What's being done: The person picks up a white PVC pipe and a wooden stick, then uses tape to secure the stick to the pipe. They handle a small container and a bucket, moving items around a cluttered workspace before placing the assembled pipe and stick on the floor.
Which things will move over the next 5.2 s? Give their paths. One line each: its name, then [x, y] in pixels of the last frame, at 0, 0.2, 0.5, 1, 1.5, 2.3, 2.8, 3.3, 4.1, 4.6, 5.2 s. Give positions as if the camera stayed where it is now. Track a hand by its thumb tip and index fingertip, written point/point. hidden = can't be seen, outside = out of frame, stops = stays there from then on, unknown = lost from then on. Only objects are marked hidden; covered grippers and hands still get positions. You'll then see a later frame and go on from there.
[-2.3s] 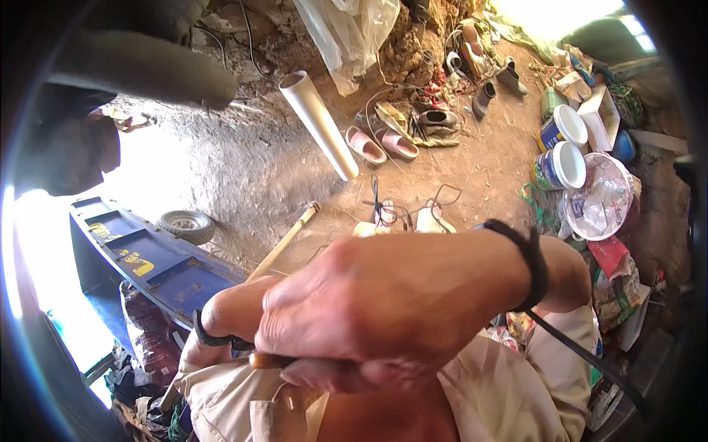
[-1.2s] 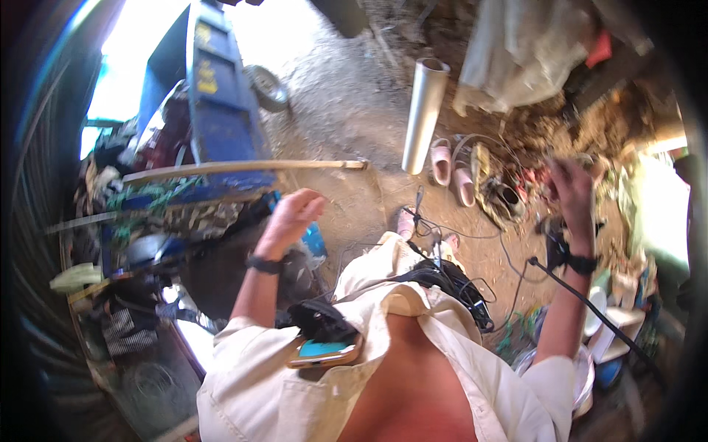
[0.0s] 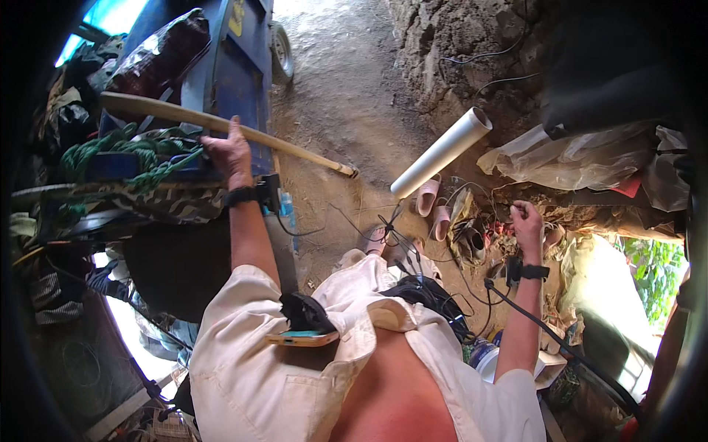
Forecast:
long wooden stick (hoe handle): [227, 126] [230, 119] [233, 121] [255, 161] [228, 142] [256, 144] stops
left hand: [236, 116]/[202, 132] [217, 98]/[204, 111] [231, 98]/[234, 102] [272, 141]/[270, 131] [247, 129]/[245, 123] [298, 213]/[303, 220] [382, 318]/[380, 320] [400, 322]/[392, 319] [416, 275]/[414, 271] [426, 268]/[416, 271] [427, 267]/[426, 267]
right hand: [512, 207]/[514, 204] [502, 188]/[503, 185] [491, 159]/[496, 154] [476, 128]/[487, 117] [476, 135]/[482, 129] [485, 213]/[484, 214] [428, 270]/[420, 266] [428, 271]/[426, 270] [446, 266]/[442, 262] [433, 264]/[424, 262] [427, 260]/[427, 264]

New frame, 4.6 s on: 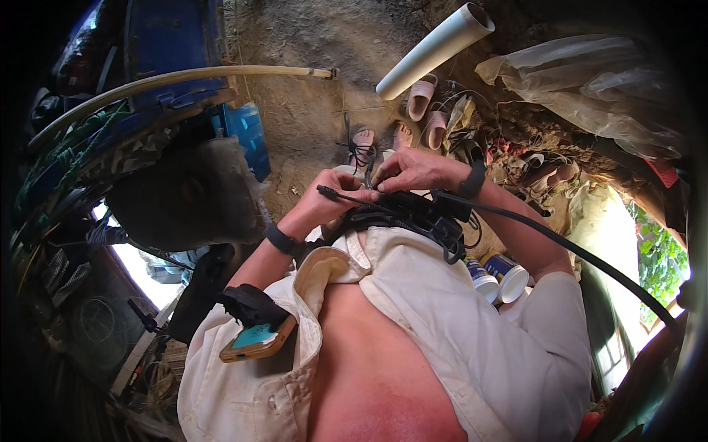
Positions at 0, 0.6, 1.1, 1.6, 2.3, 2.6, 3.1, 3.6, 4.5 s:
left hand: [373, 197]/[364, 199] [371, 198]/[373, 196] [389, 186]/[389, 189] [372, 179]/[376, 181] [375, 188]/[371, 185] [354, 188]/[347, 187] [302, 290]/[307, 273] [295, 272]/[301, 261] [356, 125]/[348, 130]
right hand: [382, 193]/[376, 188] [373, 188]/[378, 191] [398, 183]/[400, 185] [412, 192]/[404, 186] [450, 180]/[453, 182] [435, 192]/[438, 185] [393, 206]/[402, 193] [448, 241]/[443, 225] [429, 293]/[428, 279]

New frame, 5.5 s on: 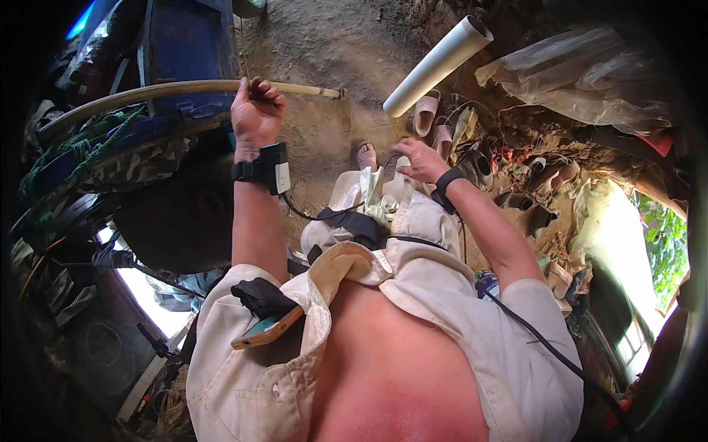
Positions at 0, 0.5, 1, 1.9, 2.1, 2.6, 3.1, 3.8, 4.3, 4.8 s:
long wooden stick (hoe handle): [188, 86] [188, 86] [188, 86] [188, 86] [188, 86] [188, 86] [188, 86] [179, 100] [174, 89] [182, 81]
left hand: [242, 79]/[255, 82] [198, 91]/[215, 85] [190, 87]/[193, 88] [159, 70]/[171, 68] [101, 39]/[117, 31] [241, 60]/[259, 61] [185, 88]/[189, 93] [164, 93]/[157, 116] [152, 84]/[143, 104] [179, 70]/[179, 69]
right hand: [401, 170]/[398, 152] [446, 200]/[457, 214] [481, 148]/[484, 144] [568, 17]/[566, 20] outside [463, 190]/[460, 184] [490, 106]/[487, 103] [475, 62]/[479, 61] [484, 54]/[489, 48] [454, 43]/[463, 48]

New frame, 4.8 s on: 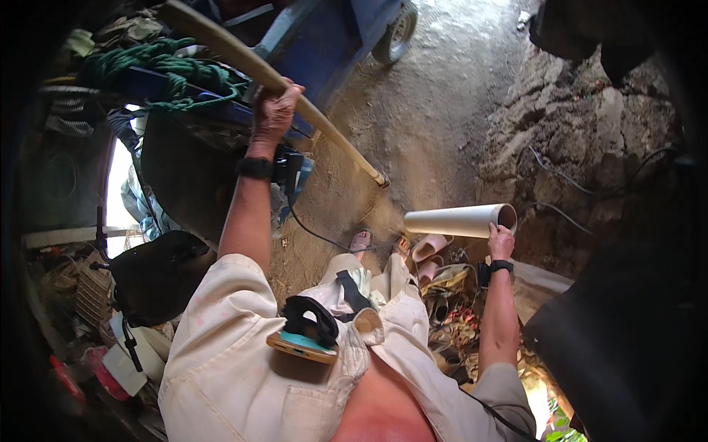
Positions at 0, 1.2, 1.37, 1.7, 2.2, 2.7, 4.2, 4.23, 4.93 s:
white PVC pipe: [460, 221] [490, 120] [486, 101] [458, 60] [453, 74] [455, 118] [428, 196] [430, 197] [477, 204]
long wooden stick (hoe handle): [290, 95] [287, 146] [289, 184] [291, 225] [213, 271] [199, 253] [254, 157] stops
roll of clear tape with green print: hidden [215, 202] [215, 202] [215, 202] [215, 202] [215, 202] [225, 197] [228, 197] [300, 231]
left hand: [296, 87]/[297, 84] [283, 202]/[278, 217] [281, 238]/[275, 247] [286, 265]/[283, 271] [232, 287]/[235, 296] [208, 237]/[210, 254] [227, 182]/[223, 179] [226, 186]/[219, 182] [286, 227]/[292, 219]
right hand: [491, 224]/[495, 231] [654, 116]/[652, 105] [672, 119]/[669, 108] unknown

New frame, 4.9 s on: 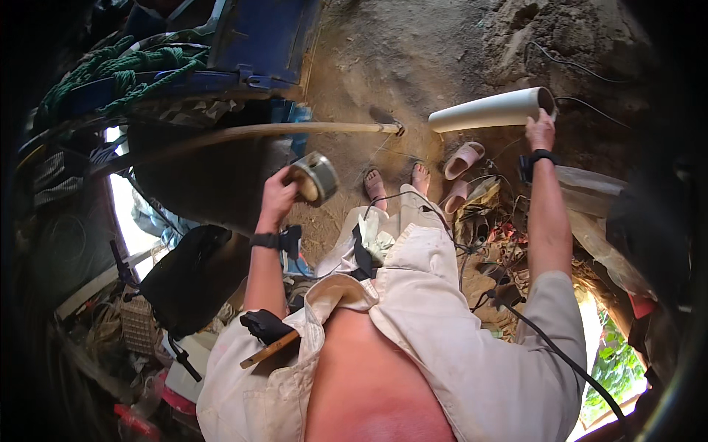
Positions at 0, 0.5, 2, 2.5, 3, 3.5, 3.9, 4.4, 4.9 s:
white PVC pipe: [493, 110] [500, 114] [430, 171] [293, 205] [311, 183] [354, 183] [352, 173] [352, 177] [346, 177]
roll of clear tape with green print: [313, 179] [385, 146] [263, 223] [242, 293] [317, 231] [330, 202] [321, 176] [318, 184] [321, 188]
left hand: [298, 181]/[302, 170] [365, 141]/[372, 130] [281, 207]/[288, 195] [263, 254]/[266, 248] [321, 210]/[318, 201] [324, 190]/[323, 184] [313, 169]/[311, 169] [311, 178]/[309, 172] [314, 182]/[314, 175]
right hand: [529, 116]/[539, 107] [546, 115]/[553, 108] [562, 203]/[566, 199] [303, 239]/[307, 230] [330, 192]/[320, 185] [398, 215]/[400, 213] [415, 231]/[418, 229] [387, 205]/[394, 210] [361, 194]/[363, 183]

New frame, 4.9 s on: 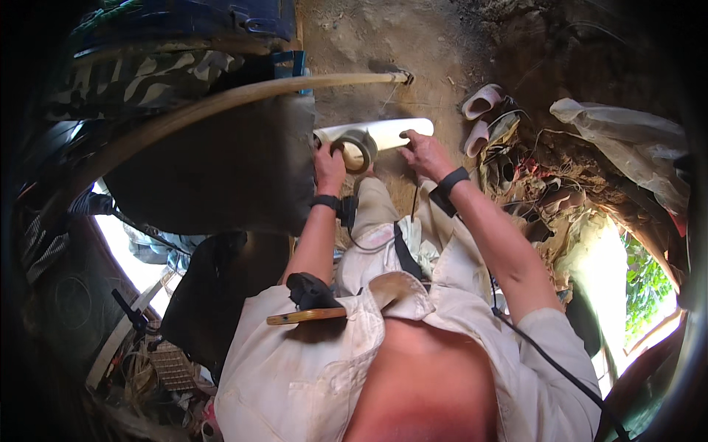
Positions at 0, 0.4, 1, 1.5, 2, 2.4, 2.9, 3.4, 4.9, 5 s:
roll of clear tape with green print: [354, 151] [362, 160] [381, 159] [387, 171] [413, 189] [415, 187] [416, 191] [418, 204] [469, 186] [470, 186]
left hand: [340, 147]/[336, 140] [346, 150]/[343, 143] [379, 154]/[382, 143] [384, 159]/[397, 147] [410, 177]/[422, 169] [429, 165]/[433, 165] [426, 162]/[433, 168] [420, 171]/[426, 174] [349, 144]/[342, 143] [358, 146]/[353, 144]
right hand: [403, 150]/[402, 136] [380, 147]/[376, 138] [406, 129]/[404, 127] [432, 118]/[430, 115] [433, 140]/[434, 138] [438, 146]/[440, 147] [446, 138]/[443, 140] [428, 164]/[410, 170] [464, 163]/[460, 165] [464, 163]/[460, 165]

